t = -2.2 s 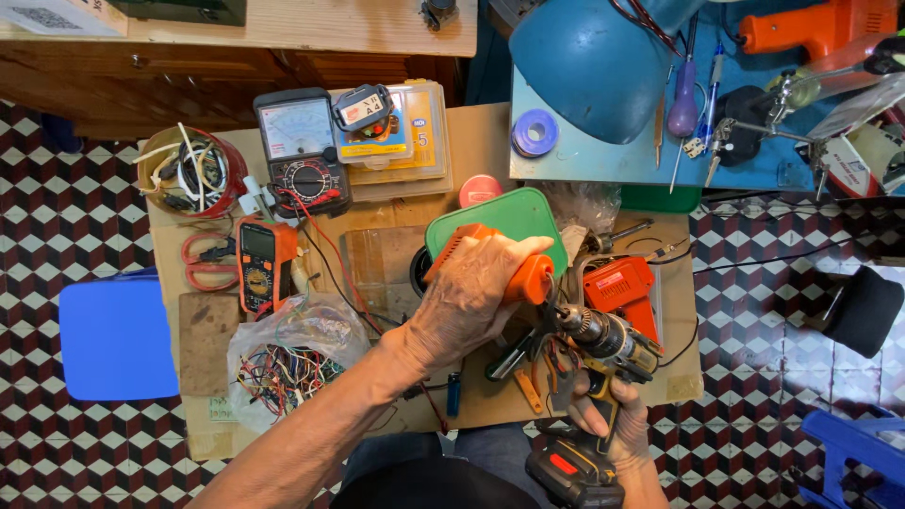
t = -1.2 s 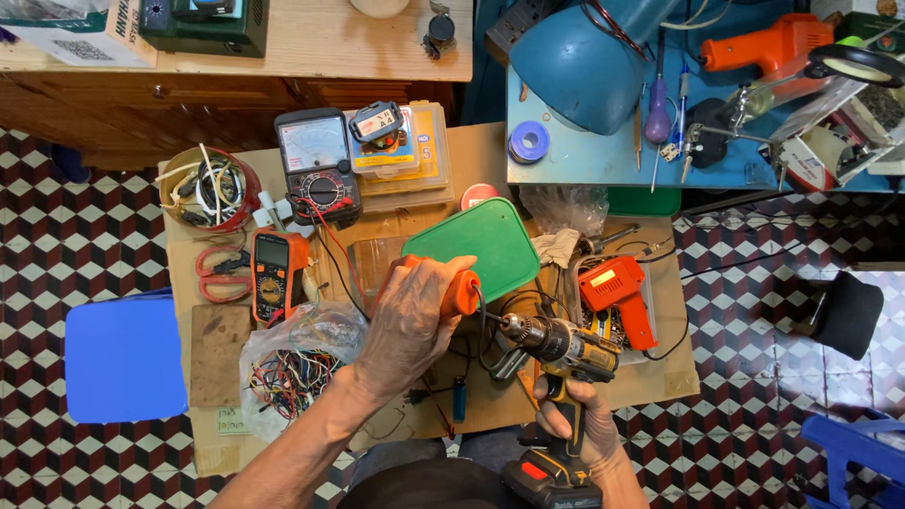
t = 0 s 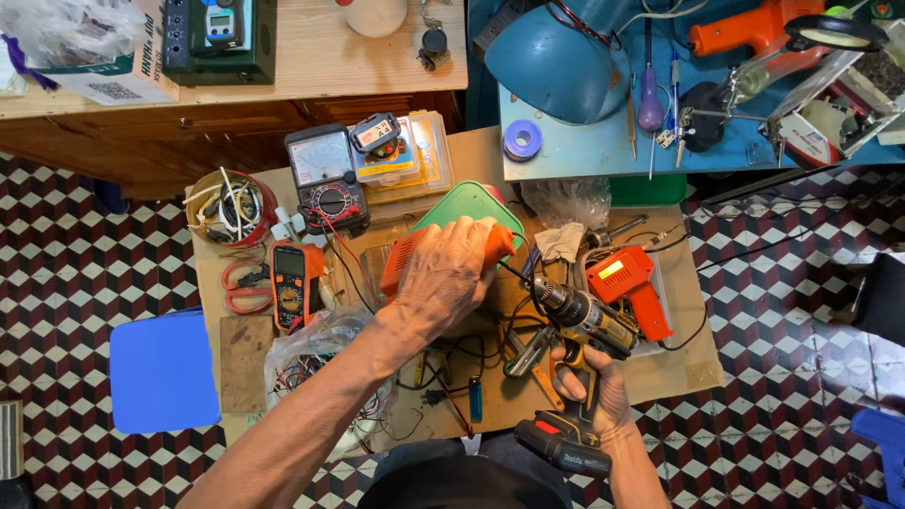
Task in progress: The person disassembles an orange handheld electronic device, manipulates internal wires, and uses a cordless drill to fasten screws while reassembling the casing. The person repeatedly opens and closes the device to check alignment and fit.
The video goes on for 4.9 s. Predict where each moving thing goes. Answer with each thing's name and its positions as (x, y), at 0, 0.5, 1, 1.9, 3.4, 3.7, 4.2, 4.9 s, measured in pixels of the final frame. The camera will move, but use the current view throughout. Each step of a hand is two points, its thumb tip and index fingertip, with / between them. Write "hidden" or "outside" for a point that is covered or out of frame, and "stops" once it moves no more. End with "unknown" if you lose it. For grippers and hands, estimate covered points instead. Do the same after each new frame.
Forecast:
orange soldering gun with vented casing: (438, 257) (436, 254) (446, 226) (512, 232) (451, 341) (431, 367) (433, 365) (376, 323)
yellow and black cordless drill: (583, 349) (614, 342) (619, 291) (629, 337) (611, 318) (616, 305) (625, 300) (630, 297)
plastic container with green lid: (461, 235) (461, 235) (470, 247) (427, 279) (427, 279) (427, 279) (427, 279) (380, 336)
left hand: (486, 272)/(488, 220) (500, 251)/(478, 243) (479, 222)/(464, 209) (545, 231)/(533, 219) (506, 332)/(465, 295) (494, 365)/(456, 327) (492, 373)/(456, 320) (427, 318)/(388, 284)
right hand: (588, 348)/(561, 347) (613, 347)/(591, 325) (607, 286)/(589, 278) (608, 334)/(598, 320) (477, 280)/(461, 278) (494, 315)/(480, 311) (497, 315)/(483, 310) (301, 405)/(288, 386)

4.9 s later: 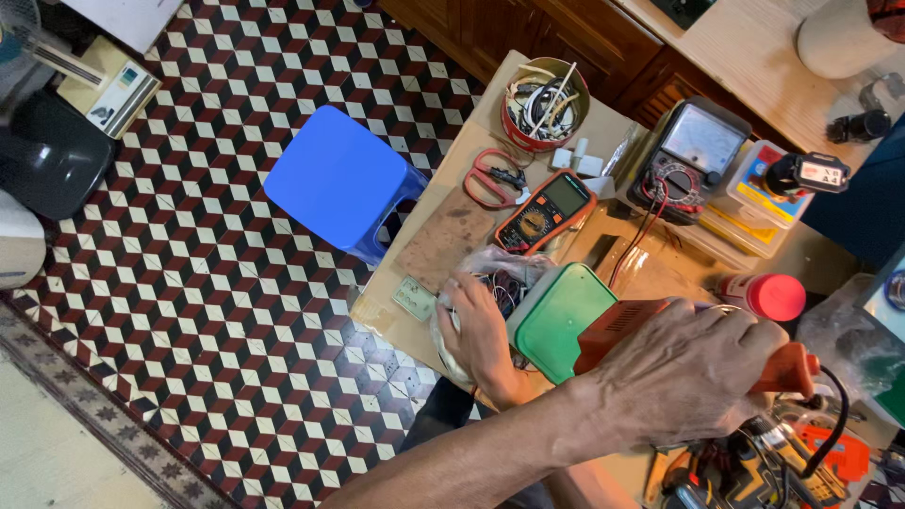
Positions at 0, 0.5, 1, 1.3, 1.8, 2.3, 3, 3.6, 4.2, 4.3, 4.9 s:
orange soldering gun with vented casing: (679, 349) (648, 290) (675, 277) (709, 294) (895, 259) (820, 329) (778, 362) (758, 354) (734, 358) stops
flat brown wooden board: (445, 240) (445, 240) (447, 230) (442, 233) hidden hidden hidden (722, 323) stops
left hand: (772, 406)/(762, 342) (726, 335)/(718, 278) (767, 339)/(758, 284) (805, 350)/(797, 296) outside (886, 380)/outside (813, 402)/(875, 380) (813, 388)/(893, 371) (758, 454)/(764, 410) (759, 453)/(732, 421) (778, 389)/(780, 391)
right hand: (441, 311)/(447, 286) (443, 247)/(485, 202) (445, 279)/(409, 243) (444, 262)/(411, 219) (635, 324)/(675, 288) (709, 344)/(761, 308) (842, 416)/(821, 402) (809, 395)/(790, 396) (805, 408)/(785, 398) (806, 410)/(788, 398) (809, 408)/(794, 395)

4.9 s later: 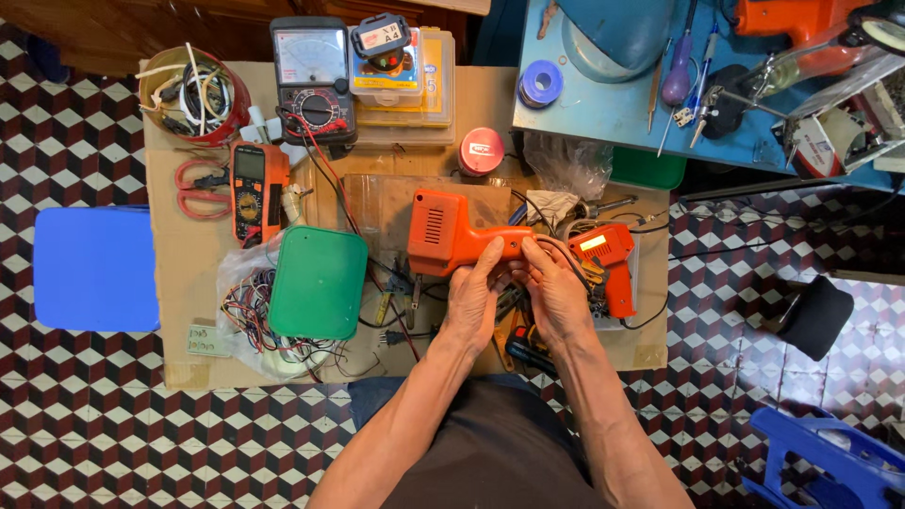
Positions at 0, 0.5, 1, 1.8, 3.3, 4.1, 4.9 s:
thin brown metal tweezers: (653, 96) (653, 96) (653, 96) (653, 96) (653, 96) (654, 69) (636, 109)
right hand: (530, 243)/(525, 237) (520, 247)/(524, 239) (522, 249)/(529, 241) (517, 248)/(512, 244) (671, 150)/(675, 151) (639, 104)/(643, 106) (603, 150)/(601, 159)

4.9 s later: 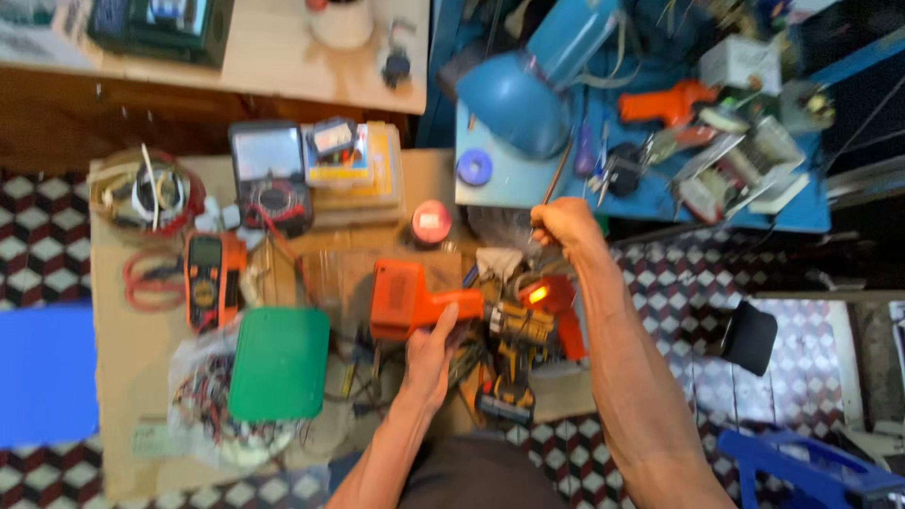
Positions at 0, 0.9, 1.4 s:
thin brown metal tweezers: (556, 178) (518, 327) (496, 334)
right hand: (534, 214)/(534, 221) (470, 319)/(477, 317) (467, 320)/(471, 318)

